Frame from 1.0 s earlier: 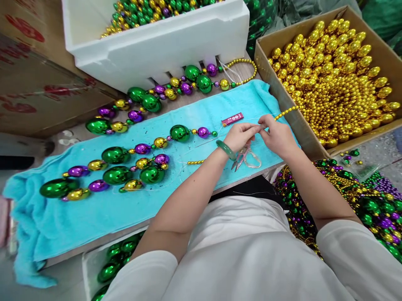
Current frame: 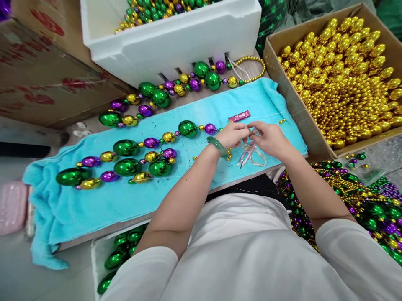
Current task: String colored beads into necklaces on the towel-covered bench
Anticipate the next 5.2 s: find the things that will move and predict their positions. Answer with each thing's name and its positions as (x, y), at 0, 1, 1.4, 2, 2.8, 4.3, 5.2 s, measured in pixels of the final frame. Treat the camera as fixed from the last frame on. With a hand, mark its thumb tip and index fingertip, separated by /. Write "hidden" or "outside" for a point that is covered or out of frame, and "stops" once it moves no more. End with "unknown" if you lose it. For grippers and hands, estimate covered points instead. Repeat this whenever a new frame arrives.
long strand of small gold beads: (229, 154) (230, 151) (238, 151) (232, 153) (226, 151) (227, 150) (229, 149)
left hand: (249, 134)/(250, 137) (249, 132)/(249, 136) (228, 139)/(232, 138) (189, 169)/(193, 169) (178, 169)/(183, 169) (186, 169)/(189, 165) (195, 165)/(196, 163)
right hand: (254, 136)/(249, 130) (248, 135)/(244, 129) (266, 129)/(266, 129) (277, 132)/(278, 131) (269, 135)/(272, 135) (265, 137)/(267, 135) (265, 137)/(267, 136)

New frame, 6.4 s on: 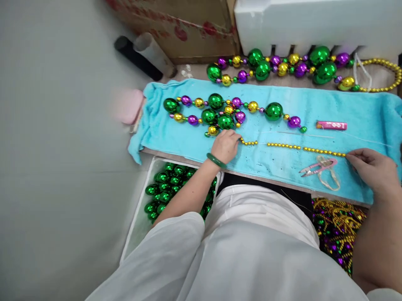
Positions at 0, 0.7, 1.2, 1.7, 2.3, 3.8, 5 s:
long strand of small gold beads: (289, 146) (293, 149) (291, 146) (295, 147) (295, 148) (297, 147) (298, 147)
left hand: (240, 141)/(243, 139) (238, 141)/(239, 143) (238, 140)/(239, 141) (245, 148)/(246, 140) (250, 148)/(251, 139) (281, 148)/(280, 143) (283, 147)/(284, 142)

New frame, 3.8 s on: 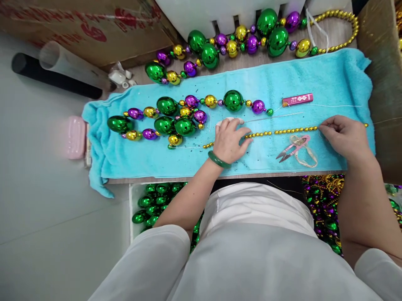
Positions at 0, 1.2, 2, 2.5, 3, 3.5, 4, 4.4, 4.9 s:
long strand of small gold beads: (267, 134) (268, 133) (273, 131) (260, 134) (245, 134) (243, 131) stops
left hand: (250, 140)/(249, 134) (251, 138)/(252, 132) (276, 136)/(275, 129) (266, 135)/(267, 128) (273, 132)/(273, 129) (285, 129)/(284, 128) (304, 130)/(301, 126) (289, 128)/(288, 127) (301, 126)/(300, 126)

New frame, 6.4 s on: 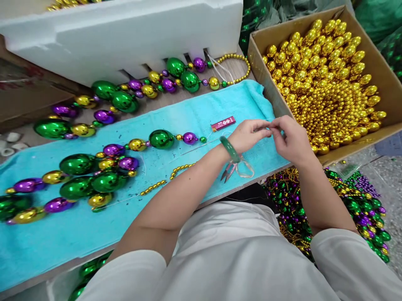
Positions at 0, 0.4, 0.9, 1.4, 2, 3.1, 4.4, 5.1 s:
long strand of small gold beads: (177, 170) (209, 159) (197, 164) (185, 174) (163, 186) (162, 186) (181, 178) (157, 189)
pink thread snips with ribbon loop: (230, 169) (230, 169) (230, 169) (230, 169) (230, 169) (258, 155) (260, 142) (226, 177)
left hand: (271, 132)/(276, 131) (248, 128)/(248, 135) (223, 138)/(221, 142) (199, 157)/(198, 162) (232, 151)/(236, 150) (212, 136)/(213, 138) (156, 157)/(156, 157) (211, 150)/(214, 150)
right hand: (273, 131)/(269, 131) (360, 89)/(359, 87) (323, 104)/(321, 104) (227, 152)/(222, 154) (236, 146)/(233, 148) (256, 154)/(260, 152) (258, 138)/(255, 127) (225, 167)/(216, 168)

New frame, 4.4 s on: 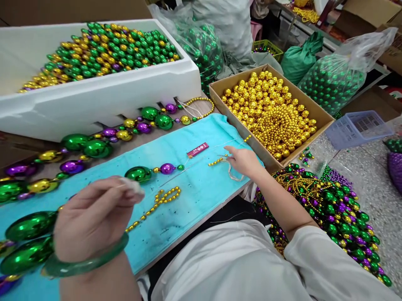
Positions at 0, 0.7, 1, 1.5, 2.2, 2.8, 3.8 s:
long strand of small gold beads: (160, 200) (137, 223) (142, 220) (139, 221) (143, 218) (139, 216) (8, 298)
pink thread snips with ribbon loop: (232, 159) (206, 191) (204, 190) (207, 188) (212, 181) (214, 188) (214, 188)
left hand: (137, 185)/(137, 185) (188, 174)/(192, 173) (190, 177)/(196, 177) (195, 179)/(197, 181) (192, 183)/(198, 184) (130, 185)/(135, 186) (2, 220)/(4, 222)
right hand: (230, 156)/(227, 148) (201, 184)/(194, 188) (197, 186)/(196, 190) (200, 181)/(198, 188) (203, 179)/(205, 183) (180, 189)/(177, 181) outside

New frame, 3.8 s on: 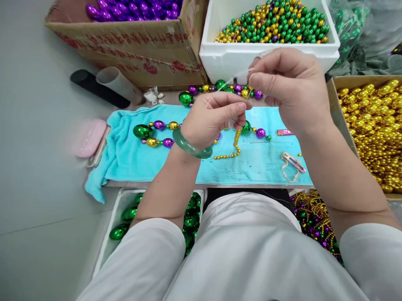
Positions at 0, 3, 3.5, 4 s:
large green, purple and gold bead necklace: (160, 132) (217, 93) (245, 126) (158, 101)
long strand of small gold beads: (237, 144) (187, 138) (146, 147) (148, 130)
left hand: (246, 106)/(249, 107) (204, 124)/(205, 125) (151, 74)/(151, 78) outside

